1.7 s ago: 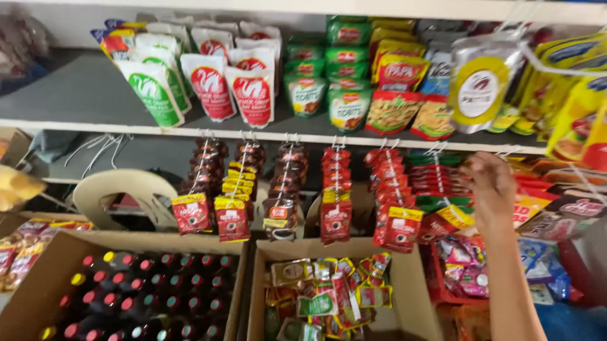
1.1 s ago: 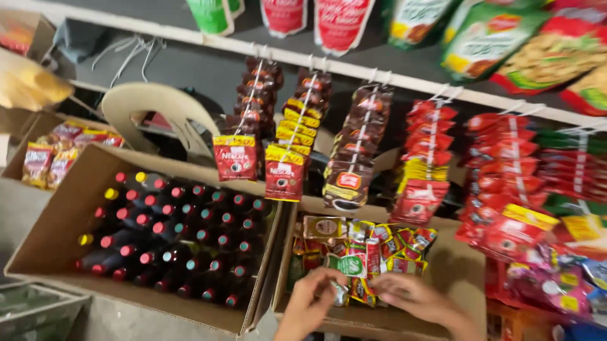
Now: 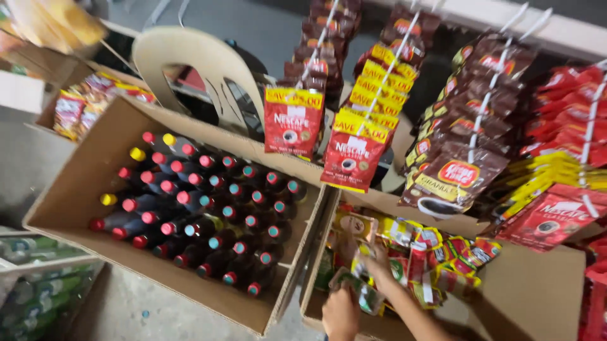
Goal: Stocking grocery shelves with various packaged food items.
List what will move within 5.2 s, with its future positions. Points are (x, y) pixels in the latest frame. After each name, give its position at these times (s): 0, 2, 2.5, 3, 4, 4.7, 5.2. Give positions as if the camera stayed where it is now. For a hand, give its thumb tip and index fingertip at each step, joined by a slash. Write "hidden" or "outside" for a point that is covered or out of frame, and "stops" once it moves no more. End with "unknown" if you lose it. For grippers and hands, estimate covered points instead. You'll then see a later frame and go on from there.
silver and yellow patis pouch: (363, 263) outside hidden hidden hidden hidden hidden
left hand: (351, 290)/(348, 285) outside unknown
right hand: (359, 256)/(366, 245) outside unknown

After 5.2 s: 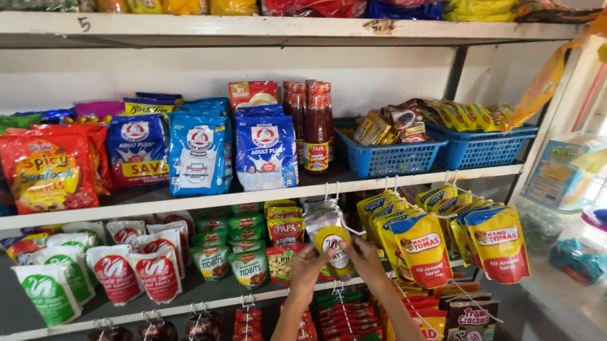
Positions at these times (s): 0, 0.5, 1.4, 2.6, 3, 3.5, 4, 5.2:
left hand: (332, 251)/(330, 244) (329, 267)/(328, 261) outside outside outside outside outside outside
right hand: (342, 244)/(339, 243) (352, 261)/(347, 257) outside/(363, 338) outside outside outside outside outside

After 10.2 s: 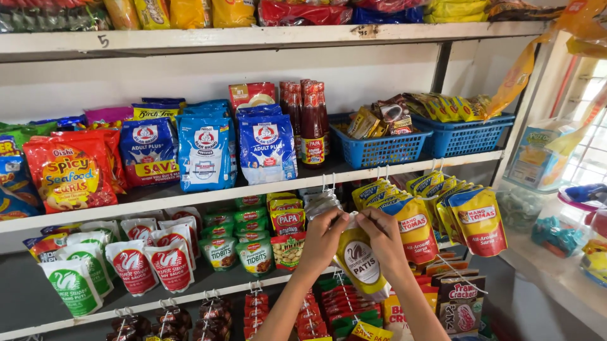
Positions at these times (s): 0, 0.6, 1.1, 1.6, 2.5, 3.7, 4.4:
silver and yellow patis pouch: (361, 259) (344, 246) (347, 250) (353, 256) stops
left hand: (347, 216)/(345, 222) (331, 217)/(331, 219) (336, 213)/(335, 208) (326, 203)/(332, 209) (322, 195)/(331, 202) (334, 224)/(328, 219) (334, 249)/(333, 243)
right hand: (359, 217)/(356, 223) (346, 215)/(345, 214) (346, 217)/(343, 210) (357, 224)/(354, 226) (371, 202)/(345, 204) (351, 226)/(352, 228) (353, 248)/(351, 249)

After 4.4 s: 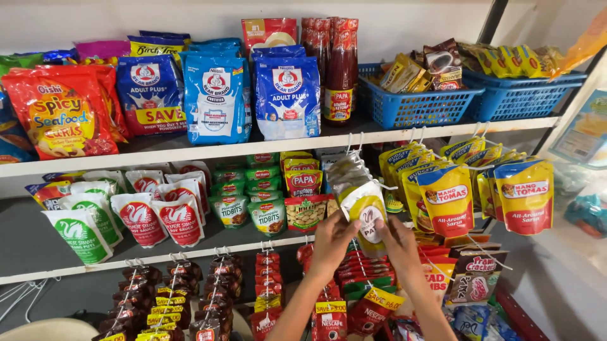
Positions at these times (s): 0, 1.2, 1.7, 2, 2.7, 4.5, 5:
left hand: (359, 223)/(357, 215) outside outside outside outside outside unknown
right hand: (379, 222)/(375, 222) outside outside outside outside outside outside

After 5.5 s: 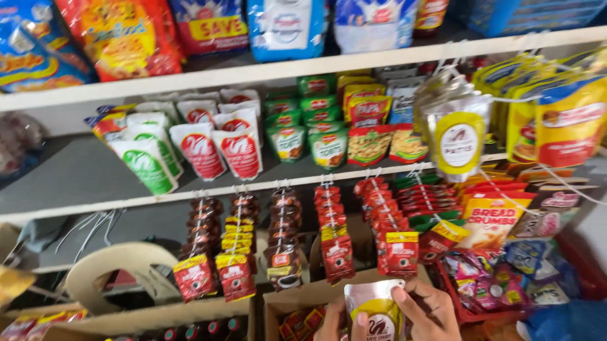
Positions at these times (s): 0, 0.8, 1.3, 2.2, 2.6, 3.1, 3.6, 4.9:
silver and yellow patis pouch: (377, 320) (435, 287) (450, 268) (507, 182) (502, 171) (479, 167) (466, 162) (465, 134)
right hand: (398, 292)/(396, 299) (464, 264)/(459, 267) (482, 243)/(477, 241) (577, 136)/(565, 145) (572, 116)/(563, 136) (536, 117)/(525, 122) (521, 137)/(512, 140) outside

